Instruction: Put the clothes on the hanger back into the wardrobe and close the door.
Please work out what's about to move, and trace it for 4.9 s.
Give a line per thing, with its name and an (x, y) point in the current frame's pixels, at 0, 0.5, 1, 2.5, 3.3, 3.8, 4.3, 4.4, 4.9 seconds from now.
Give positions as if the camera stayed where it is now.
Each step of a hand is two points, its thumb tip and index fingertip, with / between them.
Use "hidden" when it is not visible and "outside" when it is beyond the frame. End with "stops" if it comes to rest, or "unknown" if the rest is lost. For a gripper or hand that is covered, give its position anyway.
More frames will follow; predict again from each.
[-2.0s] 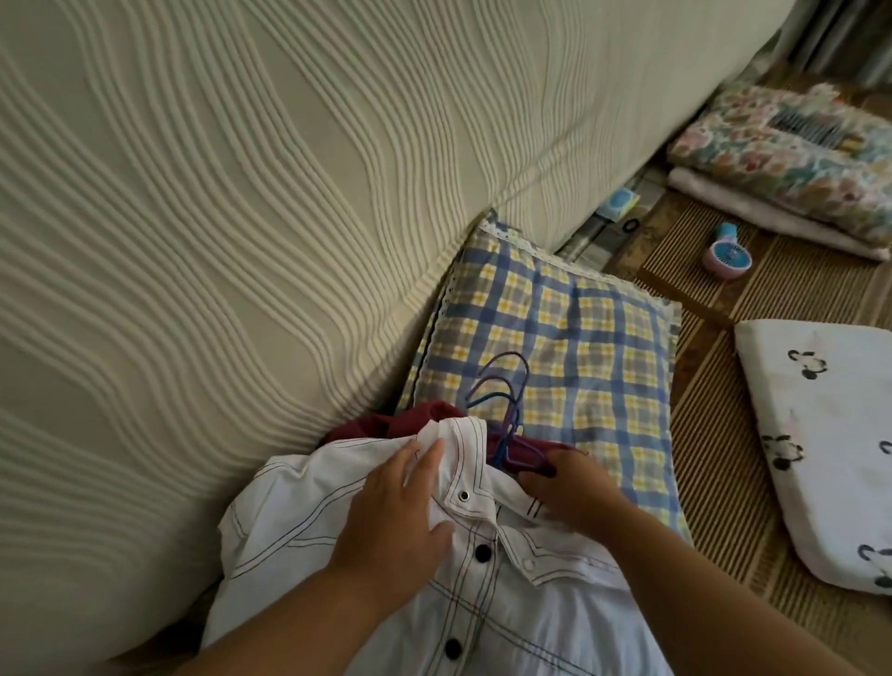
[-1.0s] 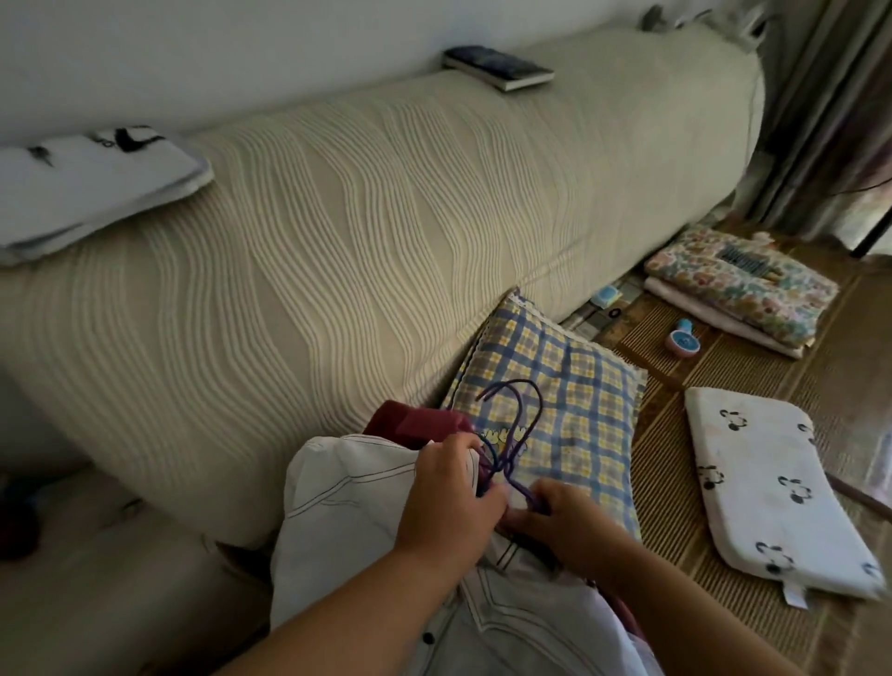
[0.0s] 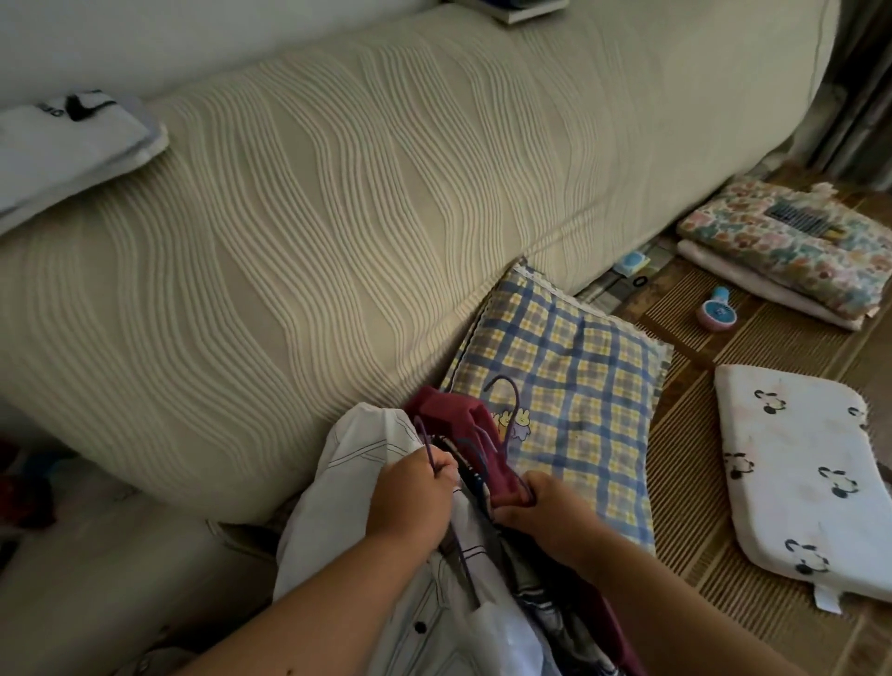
bunch of white, plaid and maroon shirts on hangers: (460, 578) (458, 580) outside hidden hidden hidden hidden hidden hidden
left hand: (448, 459)/(456, 466) (441, 441)/(447, 460) unknown
right hand: (492, 513)/(502, 506) (519, 513)/(538, 531) outside unknown

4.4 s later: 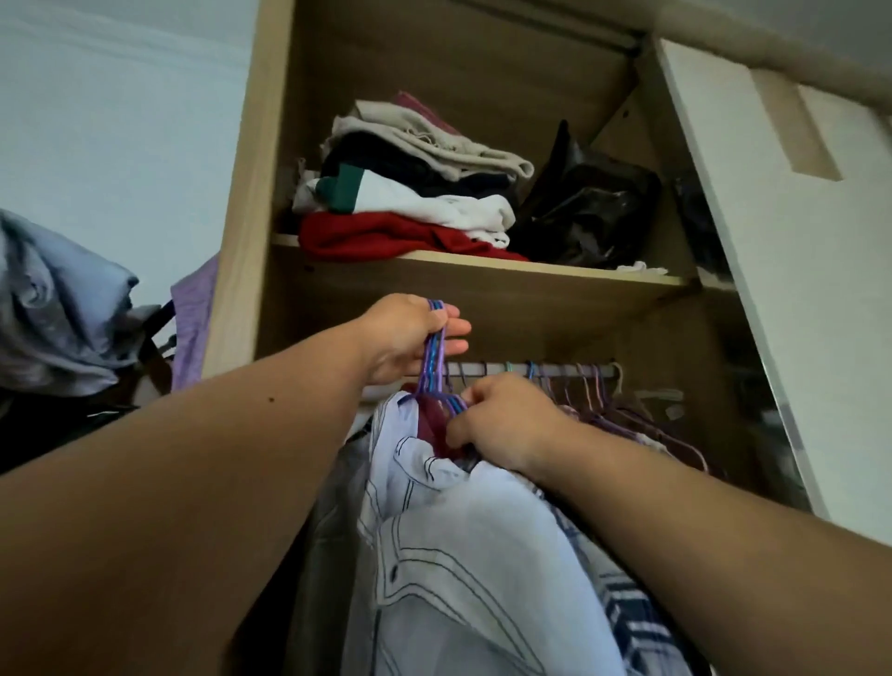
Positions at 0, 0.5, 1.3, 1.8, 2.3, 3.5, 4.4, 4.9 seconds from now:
bunch of white, plaid and maroon shirts on hangers: (481, 557) (425, 487) (392, 510) (392, 521) (450, 570) stops
white sliding wardrobe door: (808, 286) hidden hidden hidden hidden outside outside outside
left hand: (440, 314)/(463, 314) (405, 341)/(411, 334) (370, 423)/(374, 421) (375, 419)/(357, 433) (437, 405)/(394, 384) (825, 492)/(755, 420) (762, 505)/(702, 430) (655, 522)/(605, 438)
right hand: (444, 443)/(451, 433) (400, 397)/(412, 400) (376, 427)/(385, 430) (423, 416)/(416, 421) (464, 414)/(473, 370) (835, 469)/(822, 408) (764, 484)/(734, 425) (663, 507)/(634, 451)

